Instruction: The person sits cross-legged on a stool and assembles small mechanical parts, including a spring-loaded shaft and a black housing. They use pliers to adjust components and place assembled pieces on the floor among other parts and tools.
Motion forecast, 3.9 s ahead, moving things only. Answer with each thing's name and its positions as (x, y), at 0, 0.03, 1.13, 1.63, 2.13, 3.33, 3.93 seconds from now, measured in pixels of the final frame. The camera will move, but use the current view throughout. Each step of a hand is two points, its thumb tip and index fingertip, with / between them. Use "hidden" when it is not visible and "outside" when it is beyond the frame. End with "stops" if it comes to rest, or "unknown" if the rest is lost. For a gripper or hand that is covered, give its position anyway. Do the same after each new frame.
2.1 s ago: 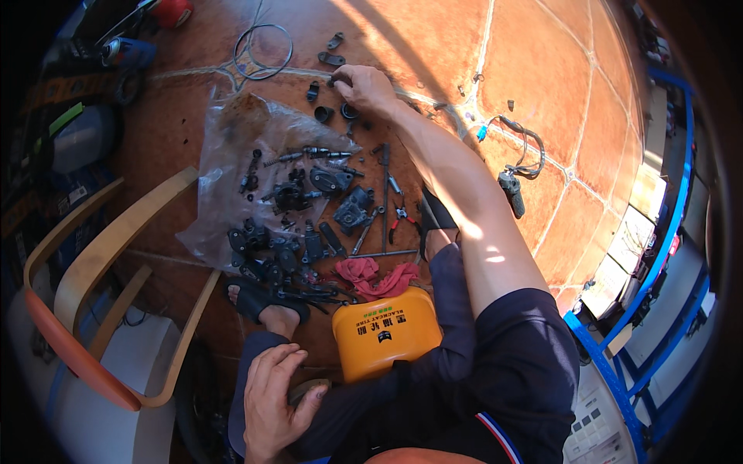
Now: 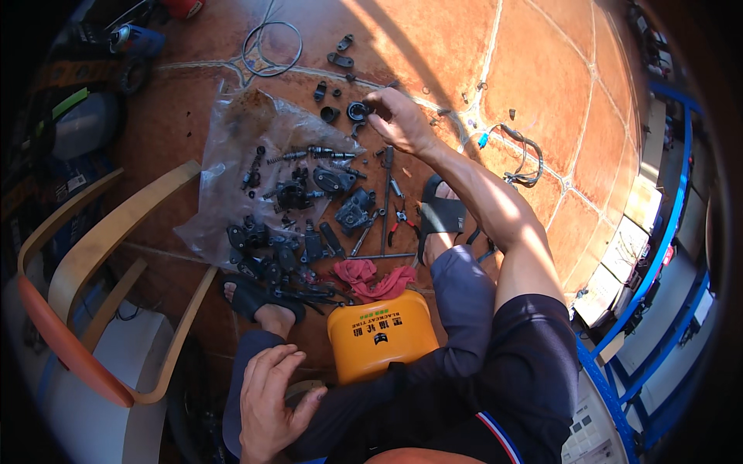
black curved clamp half: hidden hidden (363, 70) (389, 87) stops
small dark bushing: (512, 114) (512, 114) (512, 114) (512, 114) (512, 114) (511, 105) (451, 102)
left hand: (321, 391)/(299, 358) (321, 391)/(298, 358) (324, 395)/(302, 360) (327, 393)/(300, 356) (325, 376)/(302, 344) (320, 355)/(309, 320) (337, 363)/(316, 328)
right hand: (370, 116)/(367, 98) (369, 114)/(366, 96) (355, 77)/(357, 66) (436, 120)/(436, 111) (414, 170)/(415, 162) (507, 105)/(508, 98) (456, 106)/(451, 98)

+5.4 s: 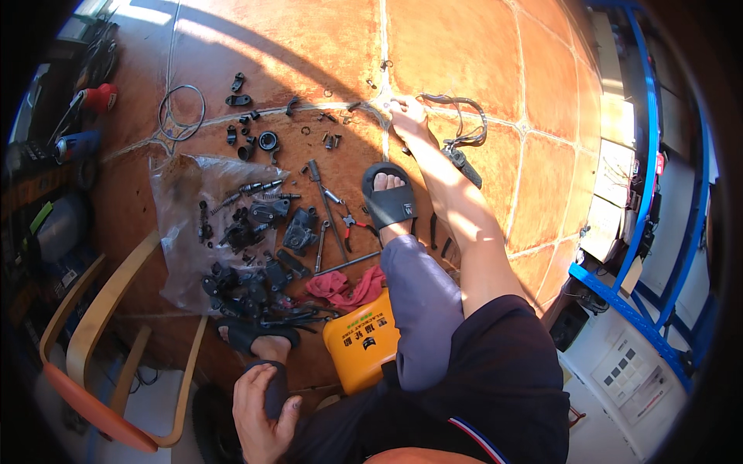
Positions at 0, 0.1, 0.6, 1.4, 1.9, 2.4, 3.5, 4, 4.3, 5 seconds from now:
left hand: (302, 401)/(272, 373) (304, 395)/(275, 367) (306, 376)/(280, 349) (308, 390)/(277, 365) (306, 395)/(277, 367) (305, 396)/(275, 368) (310, 398)/(277, 370) stops
right hand: (389, 103)/(390, 100) (389, 95)/(392, 91) (359, 99)/(364, 97) (343, 122)/(344, 115) (331, 126)/(337, 120) (324, 136)/(325, 128) (334, 153)/(334, 136) (337, 152)/(339, 141) (334, 152)/(336, 142) (330, 154)/(339, 148)

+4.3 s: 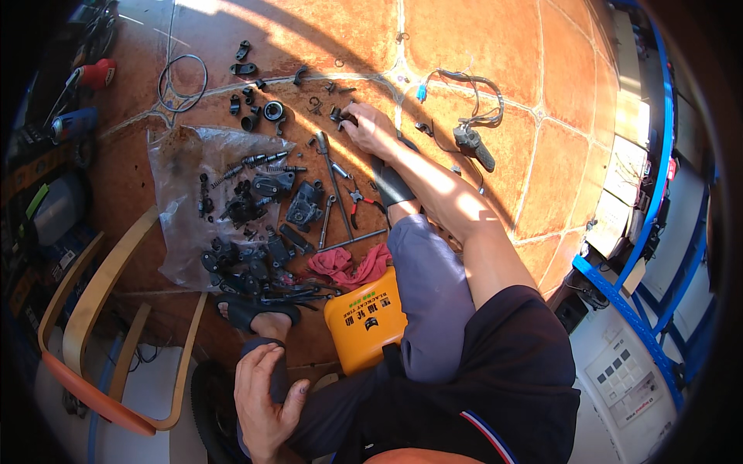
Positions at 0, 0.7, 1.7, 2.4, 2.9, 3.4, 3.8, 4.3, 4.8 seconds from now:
short silver bolt: hidden hidden (337, 121) (336, 128) (335, 123) (331, 121) (325, 125) (318, 125) (321, 119)
right hand: (343, 125)/(346, 115) (339, 126)/(349, 121) (341, 122)/(334, 115) (338, 126)/(335, 120) (336, 119)/(331, 125) (332, 117)/(328, 125) (328, 122)/(323, 119) (321, 129)/(318, 119) (327, 121)/(320, 109)

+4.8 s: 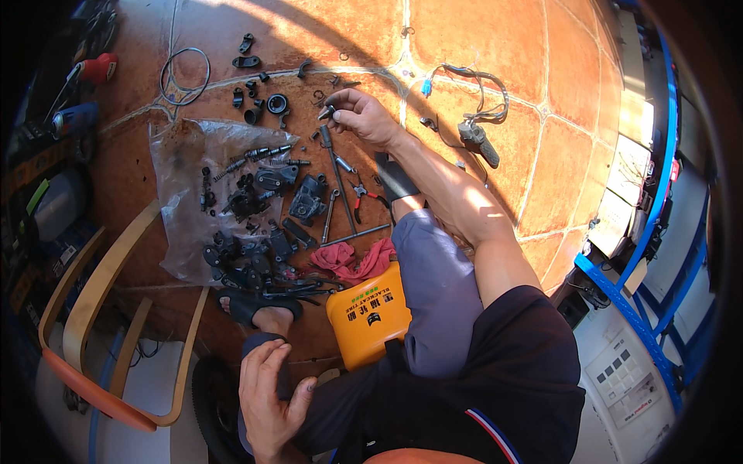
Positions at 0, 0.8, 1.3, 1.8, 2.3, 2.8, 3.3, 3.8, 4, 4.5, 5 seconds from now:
short silver bolt: (325, 113) (325, 110) (316, 118) (318, 116) (325, 109) (328, 105) (332, 104) (321, 119) (308, 114) stops
right hand: (331, 115)/(324, 103) (333, 112)/(324, 106) (325, 122)/(321, 110) (326, 120)/(322, 108) (332, 112)/(325, 101) (336, 105)/(328, 101) (339, 103)/(330, 104) (326, 117)/(330, 123) (342, 107)/(342, 107) (405, 78)/(408, 80) (340, 108)/(344, 103)

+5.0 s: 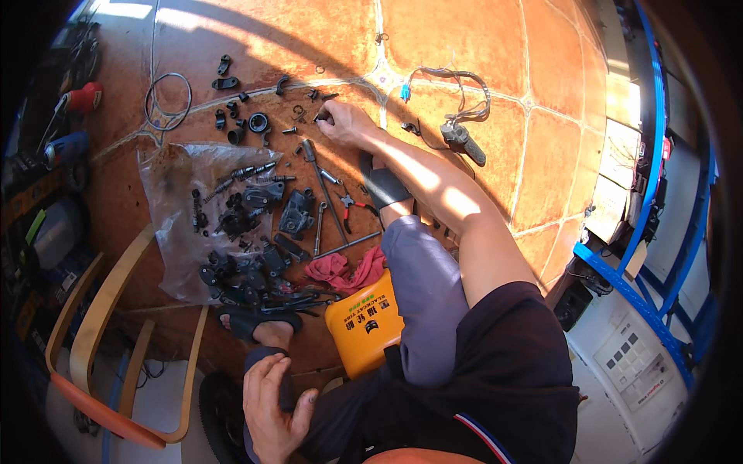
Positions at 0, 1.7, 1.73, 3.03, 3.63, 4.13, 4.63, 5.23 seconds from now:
left hand: (317, 393)/(285, 363) (311, 387)/(283, 358) (313, 388)/(284, 359) (333, 420)/(301, 392) (327, 410)/(297, 383) (325, 405)/(296, 379) (325, 408)/(296, 381) (328, 402)/(298, 374)
right hand: (322, 121)/(325, 115) (320, 88)/(326, 85) (309, 105)/(316, 100) (243, 119)/(245, 109) (336, 75)/(336, 68) (325, 69)/(329, 63) (305, 109)/(302, 99) (308, 109)/(305, 102)

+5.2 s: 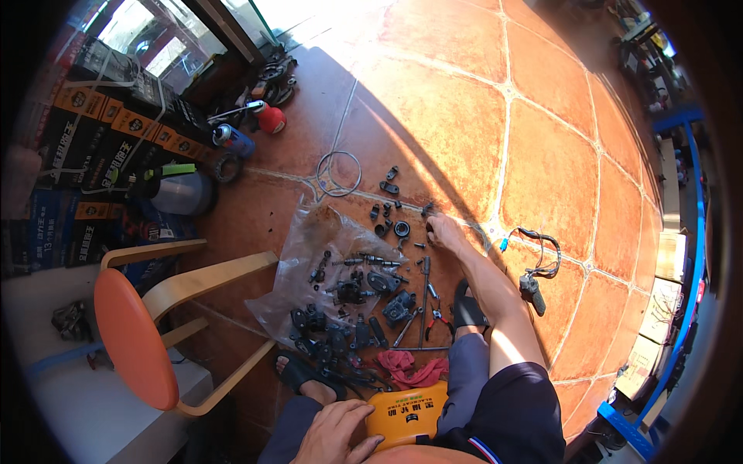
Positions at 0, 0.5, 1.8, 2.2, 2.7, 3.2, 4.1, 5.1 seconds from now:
black clamp with bolt: hidden hidden (499, 272) (499, 272) (499, 272) (499, 271) (411, 208) (420, 211)
right hand: (430, 233)/(430, 227) (424, 228)/(428, 227) (453, 246)/(452, 236) (440, 249)/(443, 241) (463, 263)/(466, 258) (496, 273)/(501, 269) (399, 216)/(401, 209) (496, 274)/(501, 271)

